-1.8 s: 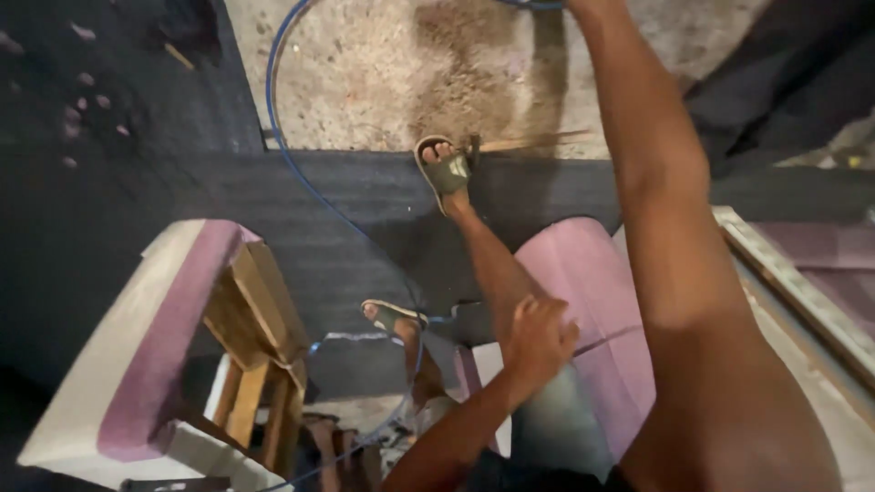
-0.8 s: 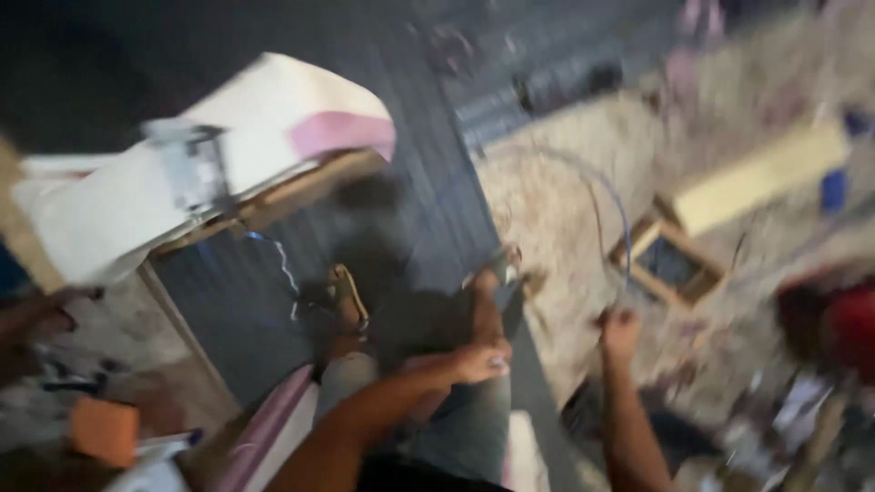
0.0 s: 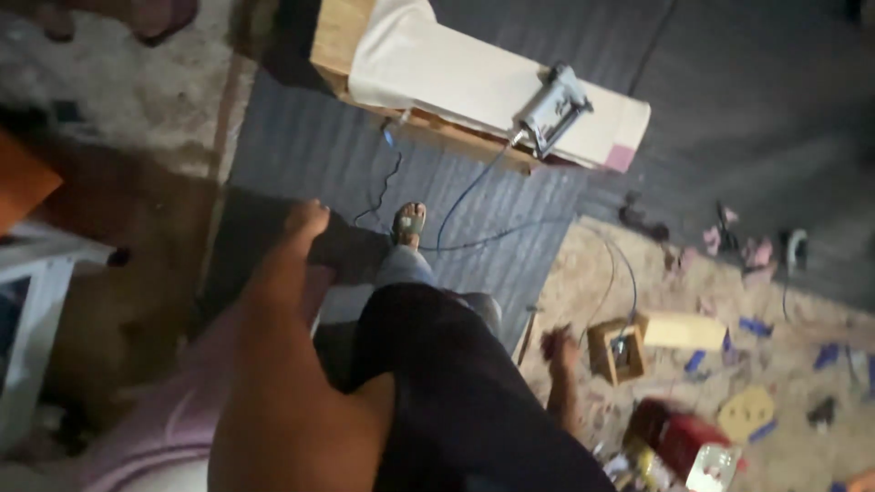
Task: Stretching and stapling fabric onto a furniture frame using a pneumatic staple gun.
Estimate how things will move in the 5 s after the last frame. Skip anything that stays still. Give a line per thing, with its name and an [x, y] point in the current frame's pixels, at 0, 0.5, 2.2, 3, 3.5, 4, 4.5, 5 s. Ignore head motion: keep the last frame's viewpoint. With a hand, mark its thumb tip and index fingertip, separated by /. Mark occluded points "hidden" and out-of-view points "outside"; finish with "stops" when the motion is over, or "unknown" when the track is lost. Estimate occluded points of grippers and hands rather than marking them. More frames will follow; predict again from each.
thin metal cutter blade: hidden [468, 329] [427, 31] [413, 4] [413, 9] [432, 26] [412, 7] outside
left hand: [329, 207]/[321, 208] [307, 224]/[301, 224] outside outside outside outside outside outside
right hand: [559, 327]/[549, 334] [476, 303]/[468, 309] [426, 3]/outside outside outside outside outside outside

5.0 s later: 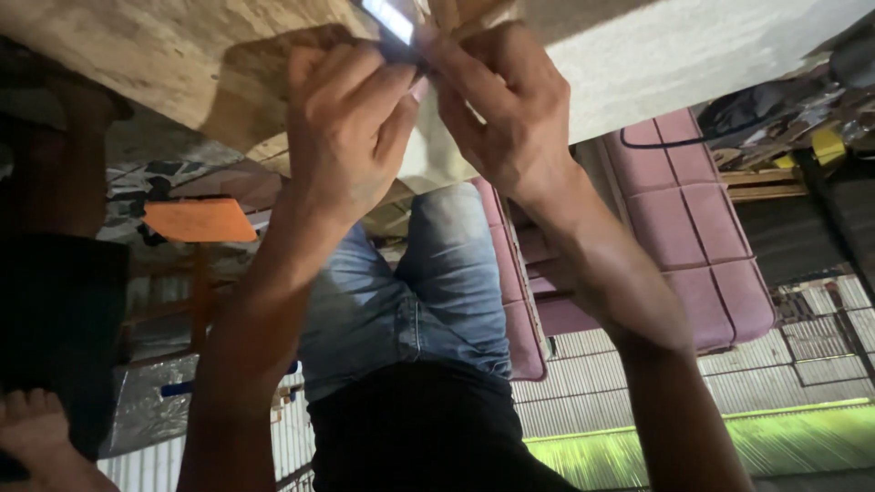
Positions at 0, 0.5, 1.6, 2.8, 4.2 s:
thin metal cutter blade: [392, 21] [432, 67] [421, 73] [282, 31] [282, 31]
cream upholstery fabric: [602, 75] [599, 57] [591, 51] [485, 130] [483, 110]
left hand: [410, 96]/[415, 81] [410, 118]/[412, 98] [391, 147]/[391, 132] [390, 116]/[334, 75] [379, 132]/[312, 65]
right hand: [456, 84]/[439, 39] [483, 95]/[453, 64] [492, 96]/[457, 68] [467, 50]/outside [429, 186]/[425, 181]

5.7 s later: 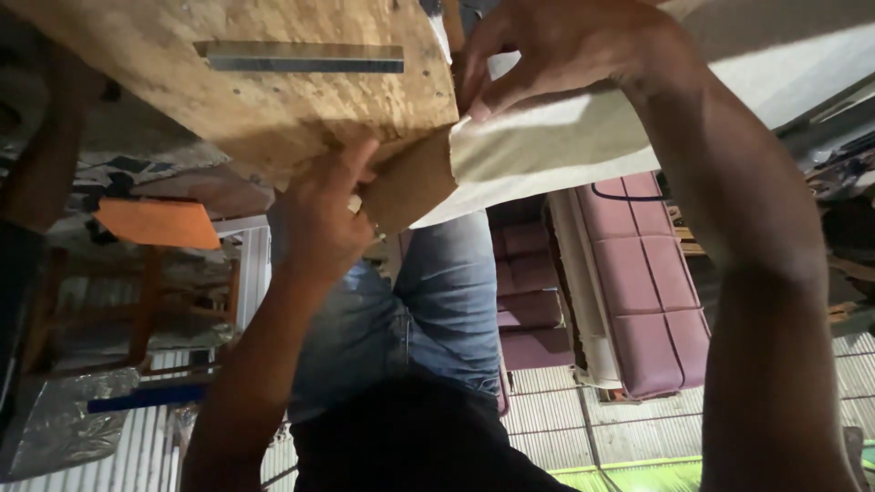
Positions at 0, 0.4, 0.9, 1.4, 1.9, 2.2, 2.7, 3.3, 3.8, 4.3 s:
thin metal cutter blade: [308, 64] [308, 64] [439, 36] [448, 101] [445, 109] [439, 115] [293, 60] [336, 63] stops
cream upholstery fabric: [554, 144] [531, 143] [513, 154] [609, 127] [610, 129] [615, 117] [608, 127] [527, 149] [533, 145] [538, 141]
left hand: [372, 196]/[371, 141] [410, 164]/[403, 135] [442, 141]/[436, 103] [445, 156]/[449, 134] [426, 164]/[444, 140] [422, 166]/[439, 148] [412, 150]/[406, 127] [385, 151]/[390, 138] [382, 173]/[388, 155] [373, 158]/[383, 133]
right hand: [473, 115]/[464, 98] [467, 71]/[464, 40] [469, 95]/[475, 62] [478, 144]/[486, 107] [484, 145]/[479, 111] [486, 144]/[474, 114] [385, 99]/[367, 62] [477, 97]/[473, 77] [481, 83]/[481, 70] [458, 58]/[447, 37]

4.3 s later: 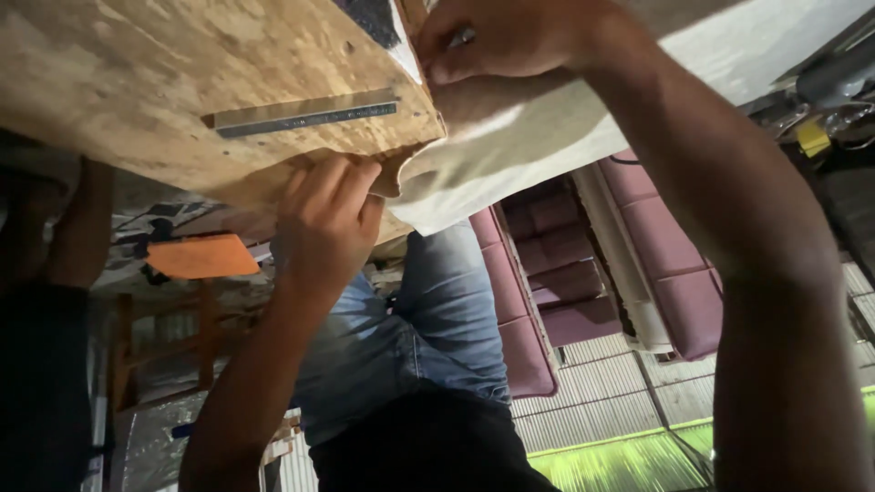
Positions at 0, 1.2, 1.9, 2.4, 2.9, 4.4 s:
grey pneumatic staple gun: [834, 79] outside [518, 83] [515, 92] [564, 208] [356, 251]
cream upholstery fabric: [526, 144] [611, 85] [516, 165] [468, 181] [472, 173] [497, 167]
blue air hose: [623, 160] hidden [845, 299] [800, 343] hidden hidden
left hand: [370, 190]/[374, 166] [475, 170]/[455, 123] [460, 235]/[445, 193] [382, 192]/[357, 155] [396, 155]/[388, 142] [150, 209]/[117, 202]
right hand: [434, 78]/[421, 57] outside [556, 110]/[575, 117] [554, 106]/[566, 104] [540, 255]/[543, 230] [367, 266]/[372, 264]

